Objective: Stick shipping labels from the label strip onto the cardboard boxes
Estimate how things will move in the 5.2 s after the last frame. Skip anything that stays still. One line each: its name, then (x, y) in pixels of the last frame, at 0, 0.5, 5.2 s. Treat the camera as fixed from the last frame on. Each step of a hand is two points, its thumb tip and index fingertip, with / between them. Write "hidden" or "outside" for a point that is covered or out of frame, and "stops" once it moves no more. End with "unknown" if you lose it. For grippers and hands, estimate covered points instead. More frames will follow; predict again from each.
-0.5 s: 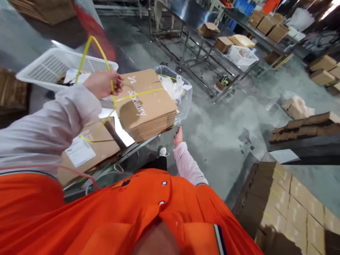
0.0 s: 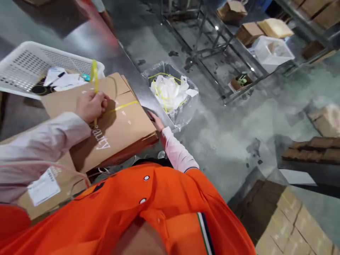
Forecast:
yellow plastic strap: (96, 81) (77, 79) (253, 133)
yellow plastic strap: (125, 106) (123, 111) (261, 134)
left hand: (102, 95)/(105, 100) (97, 89)/(99, 98) (258, 134)/(253, 137)

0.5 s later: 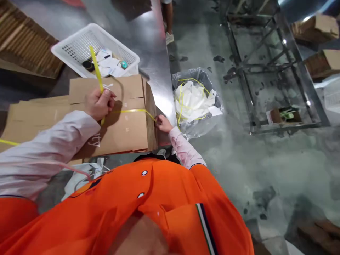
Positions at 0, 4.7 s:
yellow plastic strap: (98, 76) (264, 205)
yellow plastic strap: (135, 110) (273, 215)
left hand: (112, 90)/(114, 97) (270, 212)/(262, 209)
right hand: (156, 122)/(156, 121) (263, 203)/(261, 206)

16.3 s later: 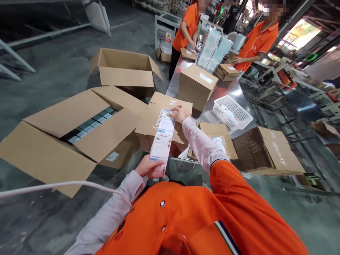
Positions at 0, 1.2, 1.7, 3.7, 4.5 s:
strip of shipping labels: (162, 142) (169, 117) (173, 149) (183, 137) (165, 143)
flattened Sbeauty cardboard box: (164, 118) (218, 130) (221, 143) hidden hidden
left hand: (165, 164)/(162, 161) (173, 129)/(167, 127) (176, 141)/(169, 142) (184, 150)/(178, 145) (174, 148)/(170, 146)
right hand: (169, 113)/(173, 108) (223, 138)/(228, 132) (173, 143)/(172, 137) (194, 152)/(188, 136) (168, 121)/(169, 121)

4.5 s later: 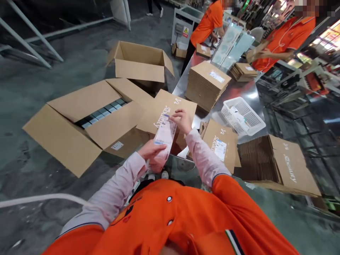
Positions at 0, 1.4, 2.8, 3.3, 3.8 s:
strip of shipping labels: (163, 140) (179, 150) (134, 118) (158, 129) (182, 140)
flattened Sbeauty cardboard box: hidden (171, 117) (171, 117) (188, 110) (227, 147)
left hand: (170, 147)/(167, 144) (177, 153)/(171, 149) (140, 126)/(138, 130) unknown
right hand: (169, 118)/(171, 118) (192, 158)/(196, 142) (158, 140)/(158, 131) (209, 132)/(214, 124) (192, 155)/(197, 140)

